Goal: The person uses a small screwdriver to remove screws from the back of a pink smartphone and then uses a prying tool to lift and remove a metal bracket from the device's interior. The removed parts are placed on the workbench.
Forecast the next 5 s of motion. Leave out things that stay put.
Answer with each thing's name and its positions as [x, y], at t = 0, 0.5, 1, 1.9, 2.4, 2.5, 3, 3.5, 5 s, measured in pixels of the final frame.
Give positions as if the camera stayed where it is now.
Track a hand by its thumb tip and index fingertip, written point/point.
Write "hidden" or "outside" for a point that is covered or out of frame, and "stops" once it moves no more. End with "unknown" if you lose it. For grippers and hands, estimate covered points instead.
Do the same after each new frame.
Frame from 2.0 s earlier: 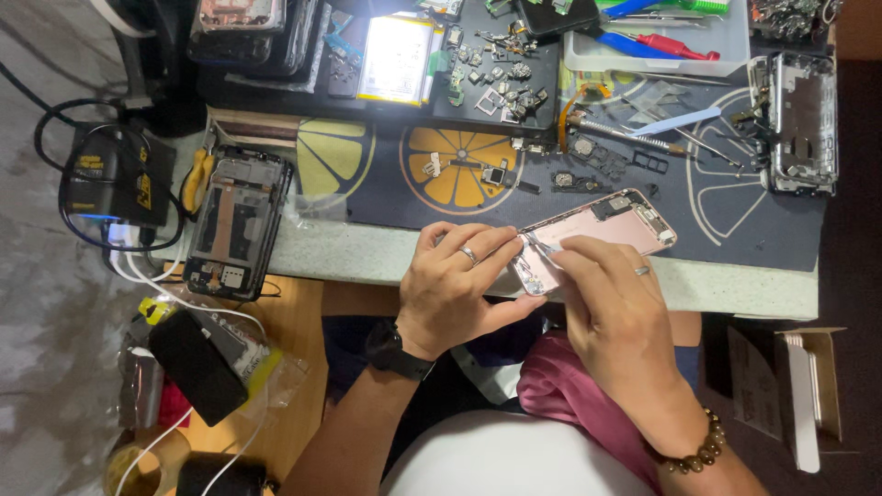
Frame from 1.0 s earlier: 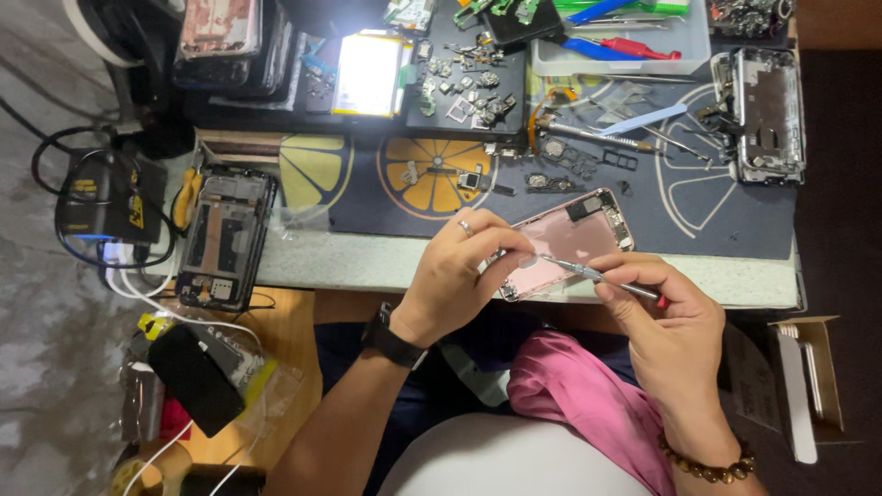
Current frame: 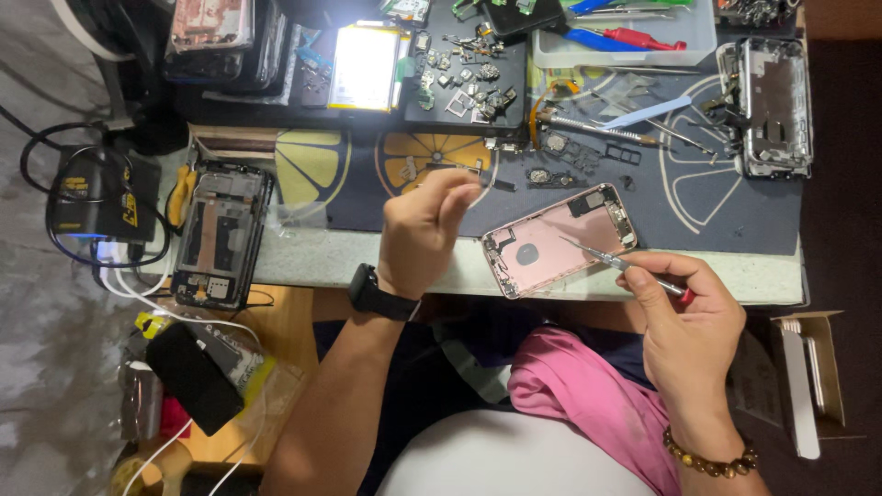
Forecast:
pink smartphone back housing: [560, 241] [560, 241] [560, 241] [548, 247] [553, 267] [554, 266] [555, 266] [558, 267] [544, 278]
small silver screwdriver with red cap: [634, 270] [705, 227] [625, 213] [511, 204] stops
left hand: [470, 187]/[470, 181] [469, 198]/[439, 217] [460, 241]/[441, 230] [457, 191]/[448, 200] [512, 320]/[506, 208] [509, 315]/[507, 208] [519, 309]/[499, 188] [513, 311]/[506, 214] [498, 304]/[497, 250]
right hand: [631, 271]/[639, 257] [693, 225]/[710, 213] [629, 224]/[642, 214] [543, 240]/[547, 216] [559, 241]/[556, 232] [559, 238]/[555, 231] [517, 237]/[517, 227] [567, 244]/[563, 233] [539, 261]/[544, 243]

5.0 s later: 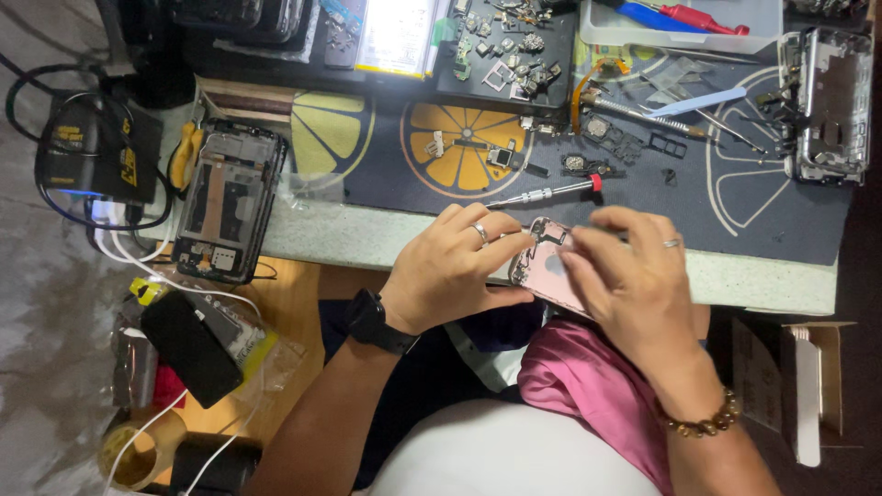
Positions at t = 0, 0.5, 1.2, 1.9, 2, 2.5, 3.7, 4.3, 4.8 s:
pink smartphone back housing: [576, 276] [545, 301] [536, 298] stops
small silver screwdriver with red cap: [547, 193] [547, 193] [596, 204] [650, 221] [644, 218] [603, 265] [574, 263] stops
left hand: [523, 298]/[532, 243] [531, 269]/[532, 241] [520, 248]/[529, 234] [521, 243]/[525, 233] [519, 244]/[525, 234] [519, 243]/[525, 231] [534, 232]/[526, 229] [522, 225]/[527, 214] [546, 198]/[547, 188]
right hand: [572, 258]/[581, 239] [576, 266]/[581, 260] [620, 219]/[612, 196] [645, 215]/[661, 204] [648, 216]/[660, 204] [598, 267]/[603, 252] [574, 275]/[581, 256] stops

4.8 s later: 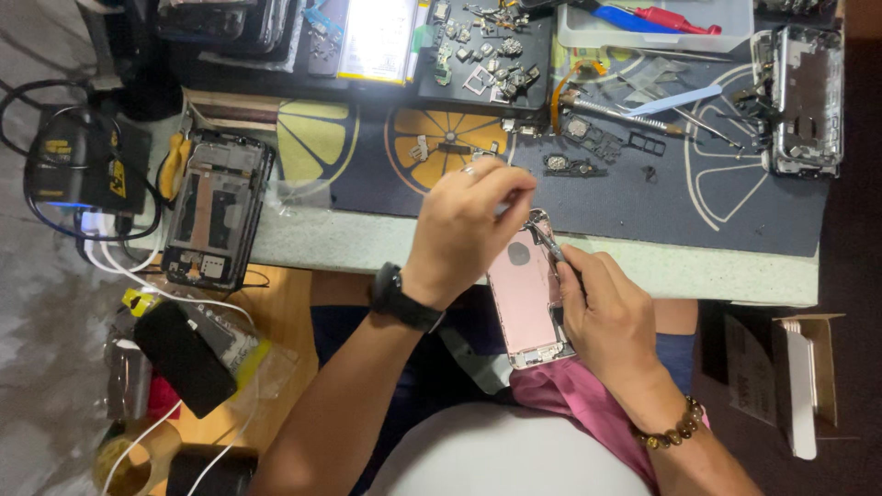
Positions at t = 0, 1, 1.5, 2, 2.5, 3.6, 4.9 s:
small silver screwdriver with red cap: [558, 256] [560, 291] [554, 255] [576, 255] [575, 252] [583, 255] [558, 278]
left hand: [527, 195]/[527, 186] [738, 151]/[751, 122] [501, 241]/[497, 227] [497, 245]/[496, 232] [495, 244]/[505, 229] [517, 235]/[512, 225] [509, 233]/[508, 228]
right hand: [562, 268]/[564, 249] [566, 277]/[573, 271] [558, 268]/[561, 250] [575, 269]/[577, 248] [572, 261]/[571, 240] [577, 265]/[570, 241] [560, 288]/[563, 271]

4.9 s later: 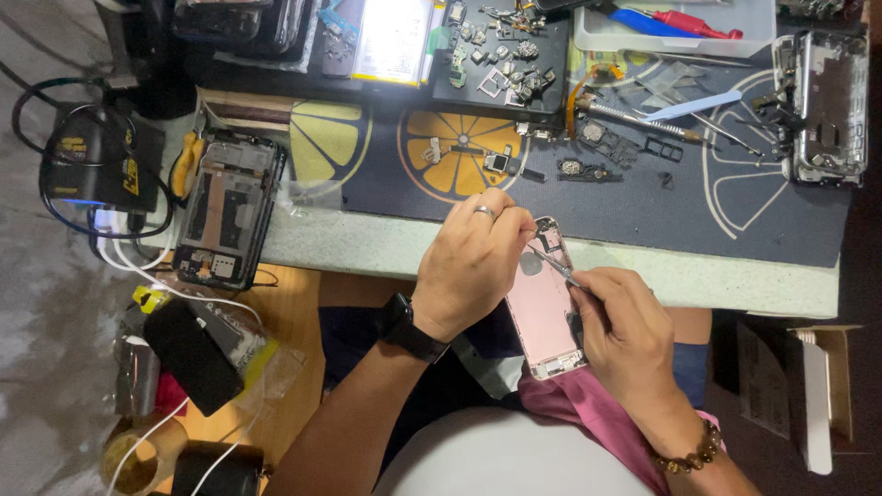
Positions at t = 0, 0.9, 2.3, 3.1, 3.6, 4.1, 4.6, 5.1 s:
pink smartphone back housing: [543, 298] [545, 299] [576, 290] [578, 280] [579, 275] stops
small silver screwdriver with red cap: [575, 281] [575, 279] [589, 275] [584, 262] [594, 259] [637, 219] stops
left hand: [527, 235]/[526, 230] [536, 233]/[542, 224] [535, 271]/[547, 233] [525, 247]/[523, 238] [525, 243]/[517, 246] [522, 237]/[517, 238] stops
right hand: [576, 292]/[581, 275] [578, 294]/[581, 273] [584, 279]/[588, 264] [583, 273]/[587, 254] [593, 270]/[592, 250] [635, 224]/[637, 214] [647, 316]/[647, 294] [647, 352]/[638, 335]

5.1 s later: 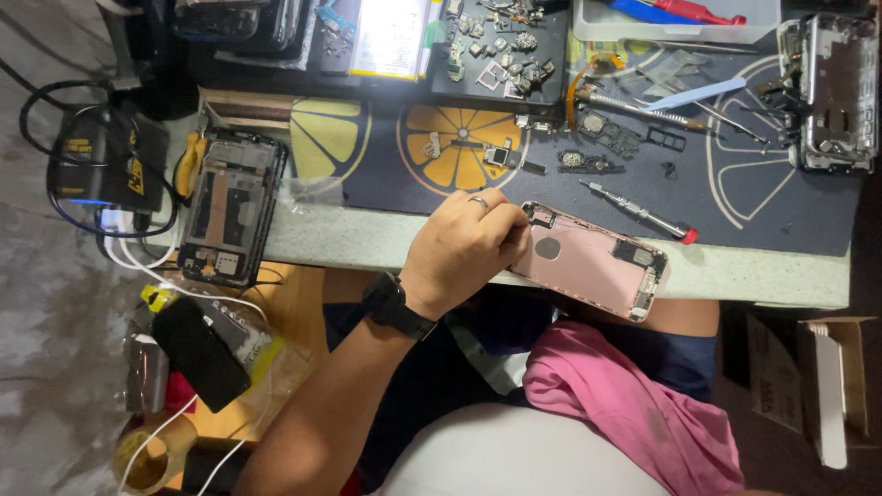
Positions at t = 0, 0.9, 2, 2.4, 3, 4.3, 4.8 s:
right hand: [648, 339]/[638, 322] [533, 231]/[539, 214] [532, 226]/[542, 221] [534, 226]/[544, 222] [531, 226]/[539, 209] [530, 221]/[541, 217] [532, 221]/[542, 216]

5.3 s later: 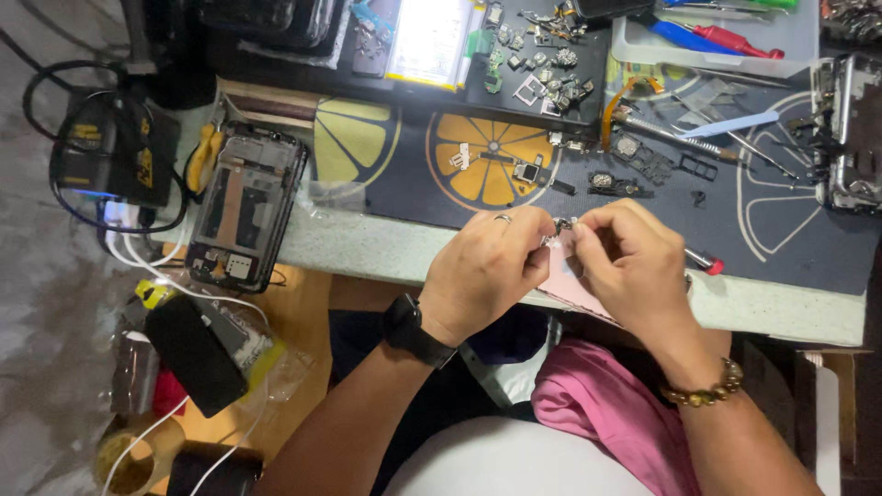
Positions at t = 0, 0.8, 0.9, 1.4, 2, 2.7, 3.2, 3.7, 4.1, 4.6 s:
small metal bracket with black flex cable: [554, 240] [552, 243] [551, 237] [597, 263] [606, 265] [607, 270] [608, 273] [607, 276] [593, 240] [567, 8]
left hand: [547, 251]/[545, 235] [558, 248]/[554, 236] [557, 245]/[559, 225] [575, 268]/[584, 251] [585, 274]/[595, 265] [590, 275]/[590, 262] [592, 279]/[592, 266] [589, 280]/[599, 270] [576, 272]/[591, 223] [535, 219]/[527, 197]
right hand: [577, 222]/[583, 227] [657, 245]/[654, 236] [654, 249]/[650, 243] [640, 275]/[647, 261] [617, 272]/[625, 262] [617, 277]/[629, 265] [616, 280]/[625, 270] [617, 281]/[626, 271] [622, 243]/[625, 238] [590, 3]/outside

